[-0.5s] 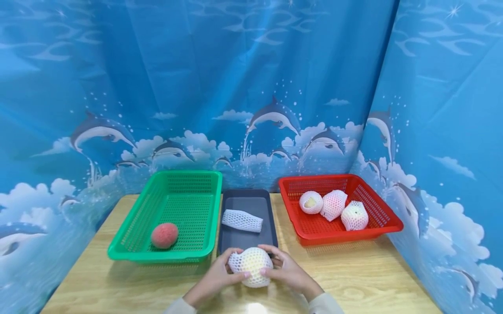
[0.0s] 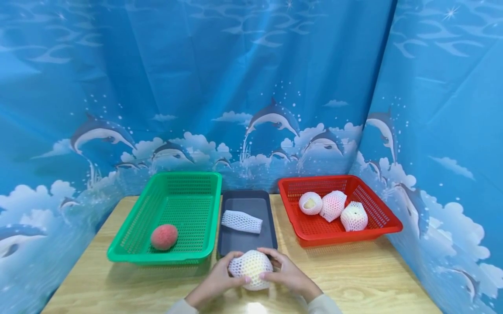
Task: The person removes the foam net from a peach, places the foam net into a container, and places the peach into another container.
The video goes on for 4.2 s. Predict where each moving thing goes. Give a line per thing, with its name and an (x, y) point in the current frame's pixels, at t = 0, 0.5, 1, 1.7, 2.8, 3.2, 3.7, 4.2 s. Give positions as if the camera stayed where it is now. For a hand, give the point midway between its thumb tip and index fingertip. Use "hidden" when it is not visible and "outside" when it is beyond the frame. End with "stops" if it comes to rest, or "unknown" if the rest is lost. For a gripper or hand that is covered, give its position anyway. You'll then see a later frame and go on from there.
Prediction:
left hand: (246, 267) (245, 266) (245, 266) (242, 263) (218, 239) (215, 241) (222, 242) (234, 250)
right hand: (259, 262) (259, 262) (261, 261) (265, 260) (289, 244) (293, 243) (291, 244) (283, 249)

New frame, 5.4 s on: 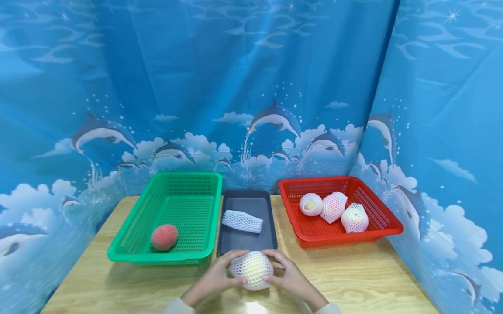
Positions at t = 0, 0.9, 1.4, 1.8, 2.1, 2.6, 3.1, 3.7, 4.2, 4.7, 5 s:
yellow peach: (256, 270) (256, 270) (256, 270) (262, 260) (266, 253) (265, 251) (264, 254) (257, 253) (252, 256) stops
white foam net: (252, 270) (252, 270) (253, 270) (258, 260) (263, 253) (262, 251) (260, 254) (257, 253) (254, 257) stops
left hand: (248, 267) (248, 267) (249, 267) (249, 256) (243, 245) (239, 244) (240, 249) (242, 253) (246, 257) stops
right hand: (262, 265) (253, 268) (254, 269) (263, 257) (267, 249) (268, 247) (266, 250) (265, 249) (264, 250) (261, 253) (261, 253)

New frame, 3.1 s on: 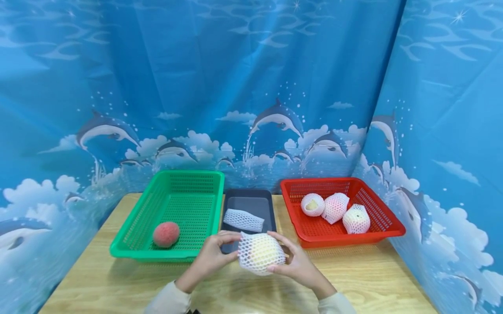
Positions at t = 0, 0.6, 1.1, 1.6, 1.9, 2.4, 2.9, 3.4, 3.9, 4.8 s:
yellow peach: (265, 253) (259, 252) (253, 255) (252, 257) (250, 257) (248, 259) (239, 253) (219, 242) (200, 228) (192, 233)
white foam net: (261, 253) (258, 252) (255, 256) (256, 258) (255, 258) (256, 259) (260, 252) (264, 237) (255, 230) (241, 233)
left hand: (241, 248) (244, 252) (247, 256) (247, 260) (247, 259) (243, 259) (238, 252) (218, 239) (199, 225) (193, 231)
right hand: (267, 250) (266, 248) (265, 249) (262, 252) (262, 252) (266, 254) (274, 246) (275, 235) (266, 228) (252, 234)

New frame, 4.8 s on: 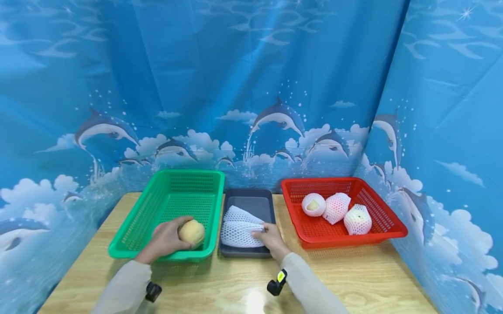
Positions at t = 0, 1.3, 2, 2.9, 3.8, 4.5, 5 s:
left hand: (193, 232) (193, 236) (194, 232) (201, 220) (226, 226) (237, 239) (244, 246)
right hand: (252, 234) (252, 235) (251, 231) (277, 213) (339, 204) (359, 208) (355, 214)

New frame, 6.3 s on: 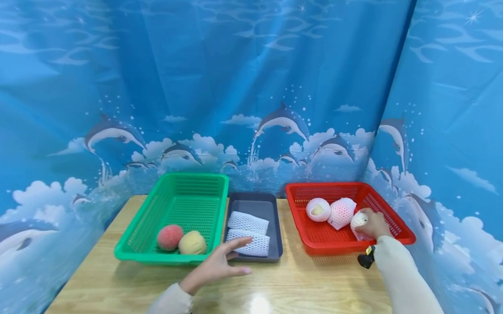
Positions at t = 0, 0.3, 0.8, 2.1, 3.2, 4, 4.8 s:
pale fruit wrapped in white foam net: (361, 224) (362, 222) (361, 214) (313, 218) (265, 255) (257, 257) (257, 262)
right hand: (359, 222) (361, 217) (359, 208) (312, 214) (264, 253) (263, 256) (262, 262)

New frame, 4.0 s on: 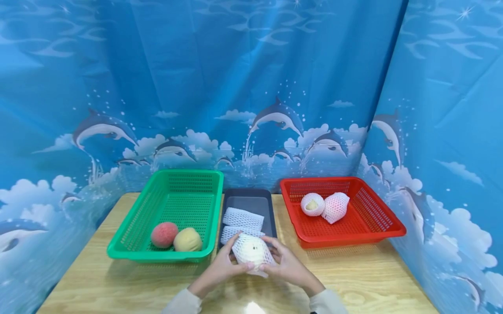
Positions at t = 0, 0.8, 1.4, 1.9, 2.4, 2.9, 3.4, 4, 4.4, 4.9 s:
pale fruit wrapped in white foam net: (253, 253) (253, 257) (252, 270) stops
left hand: (245, 247) (245, 255) (245, 268) (246, 266) stops
right hand: (259, 252) (258, 257) (255, 269) (256, 266) stops

